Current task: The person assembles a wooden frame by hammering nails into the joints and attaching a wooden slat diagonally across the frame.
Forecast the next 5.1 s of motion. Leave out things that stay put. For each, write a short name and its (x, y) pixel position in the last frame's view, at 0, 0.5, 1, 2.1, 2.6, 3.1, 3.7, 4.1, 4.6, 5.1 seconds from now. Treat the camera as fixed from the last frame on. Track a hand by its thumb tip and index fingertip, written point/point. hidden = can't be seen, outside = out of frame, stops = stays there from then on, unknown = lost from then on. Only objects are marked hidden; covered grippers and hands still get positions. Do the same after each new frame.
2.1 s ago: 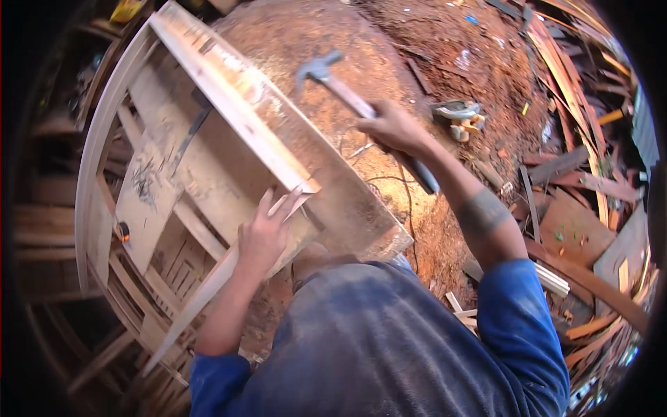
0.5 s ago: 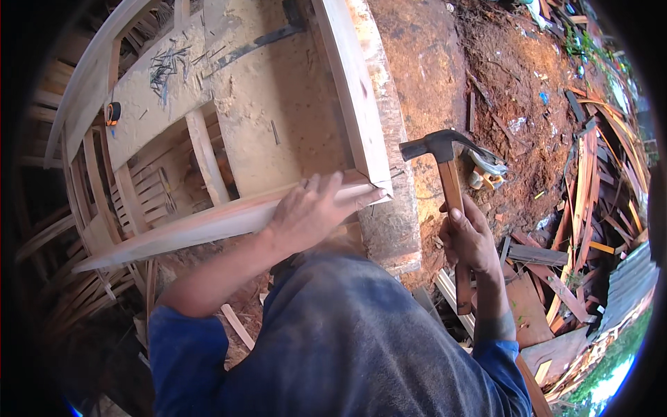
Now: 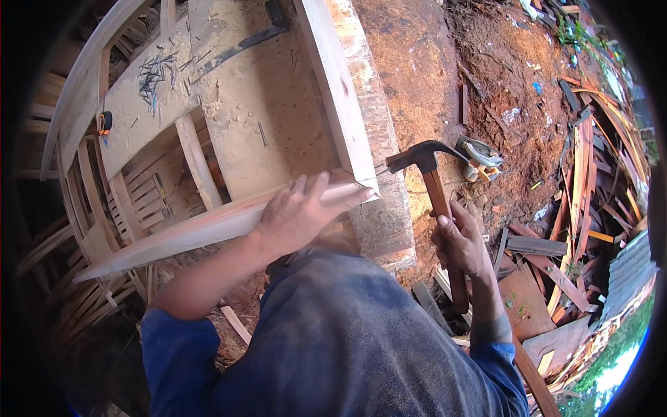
claw hammer with wooden handle: (436, 196) (434, 182) (425, 192) (392, 213) (445, 214) (362, 212) (362, 204) (365, 207) (440, 201) (423, 194)
pale wooden frame: (339, 94) (338, 92) (282, 45) (384, 60) (335, 88) (341, 83) (379, 73) (341, 70) (336, 93) (338, 95)
left hand: (323, 207)/(367, 191) (326, 204)/(368, 191) (293, 206)/(288, 170) (109, 227)/(97, 234) (325, 195)/(361, 185) (146, 248)/(121, 227) (119, 252)/(119, 242) (147, 255)/(136, 228) (317, 204)/(355, 188) (322, 208)/(360, 190)
right hand: (441, 216)/(435, 219) (440, 198)/(428, 204) (413, 225)/(418, 215) (377, 231)/(385, 227) (438, 230)/(434, 231) (366, 235)/(377, 229) (354, 219)/(369, 220) (360, 225)/(370, 230) (441, 216)/(433, 224) (427, 205)/(422, 225)

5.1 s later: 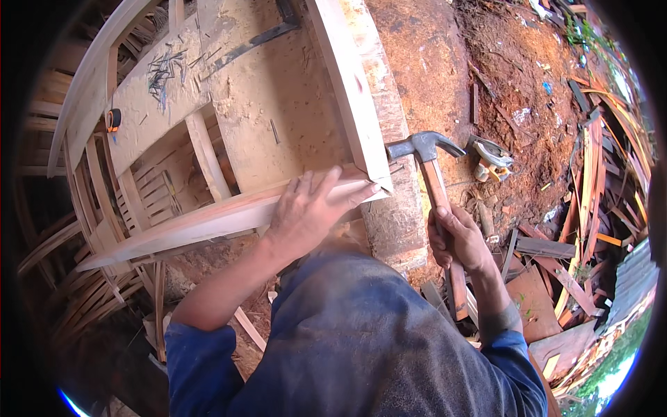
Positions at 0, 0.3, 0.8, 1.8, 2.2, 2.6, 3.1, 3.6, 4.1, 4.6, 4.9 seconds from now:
claw hammer with wooden handle: (437, 193) (436, 193) (455, 195) (446, 190) (442, 194) (439, 193) (483, 205) (446, 254) (467, 213) (451, 190) (458, 201)
left hand: (335, 205)/(373, 188) (330, 205)/(379, 189) (324, 203)/(378, 189) (345, 215)/(378, 187) (345, 214)/(379, 188) (346, 215)/(379, 187) (342, 204)/(380, 186) (338, 207)/(378, 183) (339, 204)/(380, 183) (330, 206)/(378, 184) (324, 205)/(377, 185)
right hand: (441, 204)/(434, 225) (442, 203)/(433, 224) (458, 210)/(449, 222) (453, 206)/(447, 220) (448, 208)/(443, 222) (441, 210)/(439, 224) (468, 231)/(470, 228) (440, 266)/(447, 253) (464, 238)/(461, 245) (461, 204)/(452, 223) (466, 213)/(461, 229)

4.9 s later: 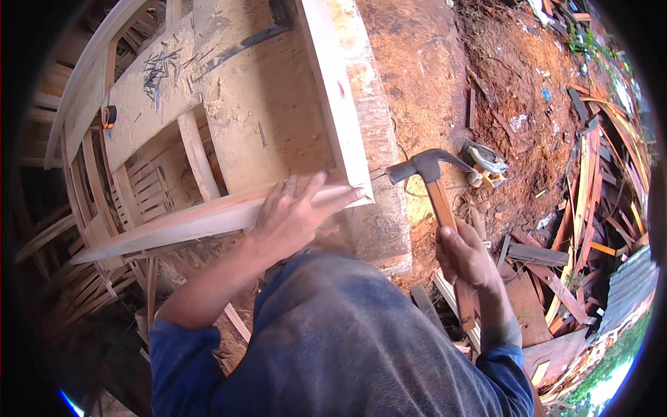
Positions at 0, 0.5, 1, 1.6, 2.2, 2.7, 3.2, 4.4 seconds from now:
claw hammer with wooden handle: (442, 208) (470, 201) (421, 224) (503, 203) (534, 218) (479, 232) (355, 289) (308, 229)
pale wooden frame: (336, 96) (332, 95) (329, 93) (328, 94) (322, 83) (313, 68) (322, 26) (320, 30)
left hand: (307, 210)/(358, 192) (307, 209)/(354, 191) (305, 209)/(353, 190) (322, 219)/(348, 188) (280, 212)/(277, 183) (275, 206)/(273, 172) (375, 103)/(359, 96) (367, 92)/(350, 85)
right hand: (450, 222)/(445, 237) (505, 204)/(491, 215) (448, 226)/(442, 243) (508, 212)/(493, 223) (525, 217)/(511, 221) (476, 236)/(463, 247) (356, 292)/(340, 282) (309, 320)/(301, 309)

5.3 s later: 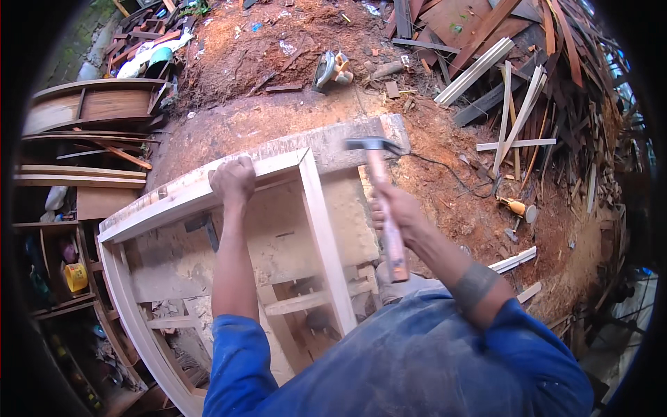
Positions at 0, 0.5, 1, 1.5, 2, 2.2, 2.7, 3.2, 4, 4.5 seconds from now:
claw hammer with wooden handle: (381, 188) (445, 183) (463, 200) (462, 221) (370, 218) (427, 206) (464, 185) (390, 193) (444, 182) (387, 163)
left hand: (240, 157)/(240, 171) (246, 156)/(243, 170) (243, 157)/(242, 170) (242, 156)/(241, 171) (243, 156)/(242, 171) (237, 158)/(236, 170) (231, 159)/(230, 172) (232, 160)/(231, 174) (233, 160)/(232, 175) (305, 182)/(268, 190)
right hand: (379, 183)/(377, 197) (424, 175)/(419, 188) (451, 185)/(442, 194) (456, 206)/(450, 212) (365, 208)/(363, 223) (428, 195)/(422, 209) (452, 172)/(442, 182) (383, 189)/(376, 200) (442, 172)/(434, 184) (392, 177)/(398, 181)

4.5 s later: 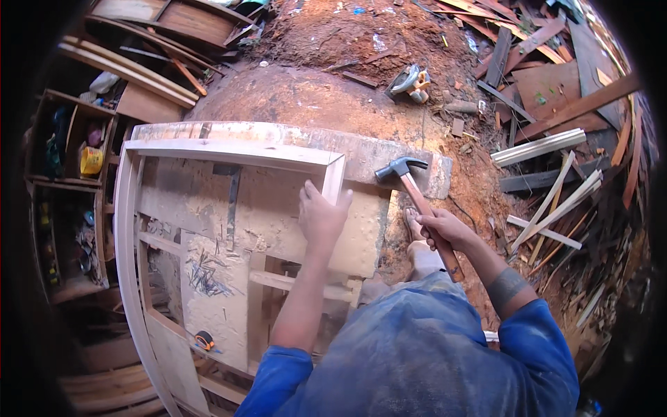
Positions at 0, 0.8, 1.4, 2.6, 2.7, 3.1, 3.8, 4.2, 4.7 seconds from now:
claw hammer with wooden handle: (419, 203) (403, 74) (393, 74) (392, 153) (405, 117) (390, 145) (388, 160) (440, 202) (417, 230)
pale wooden frame: (235, 152) (241, 164) (245, 162) (271, 169) (263, 166) (246, 164) (241, 158) (235, 160) (232, 161)
left hand: (339, 186)/(302, 177) (337, 216)/(319, 216) (338, 212)/(319, 209) (338, 214)/(330, 206) (337, 214)/(325, 208) (335, 217)/(318, 210) (340, 212)/(320, 210) (318, 139)/(304, 151) (310, 139)/(296, 149)
right hand: (417, 218)/(421, 223) (409, 91)/(412, 89) (409, 88)/(407, 86) (412, 122)/(410, 120) (433, 123)/(421, 121) (415, 152)/(407, 147) (395, 171)/(403, 174) (440, 208)/(440, 218) (411, 223)/(404, 237)

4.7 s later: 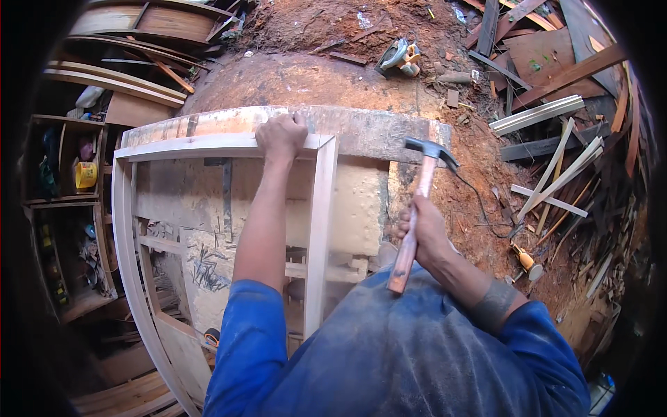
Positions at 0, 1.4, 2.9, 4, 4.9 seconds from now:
claw hammer with wooden handle: (421, 196) (461, 83) (378, 17) (425, 71) (477, 116)
pale wooden frame: (221, 144) (216, 171) (221, 118) hidden (234, 113)
long pale wooden slat: (550, 169) (550, 169) (550, 169) (550, 169) (560, 104)
left hand: (299, 112)/(287, 124) (248, 155)/(218, 171) (274, 131)/(244, 141) (431, 80)/(429, 82) (490, 128)/(486, 134)
right hand: (414, 189)/(407, 204) (476, 98)/(472, 95) (378, 18)/(377, 21) (555, 129)/(556, 135) (588, 109)/(586, 103)

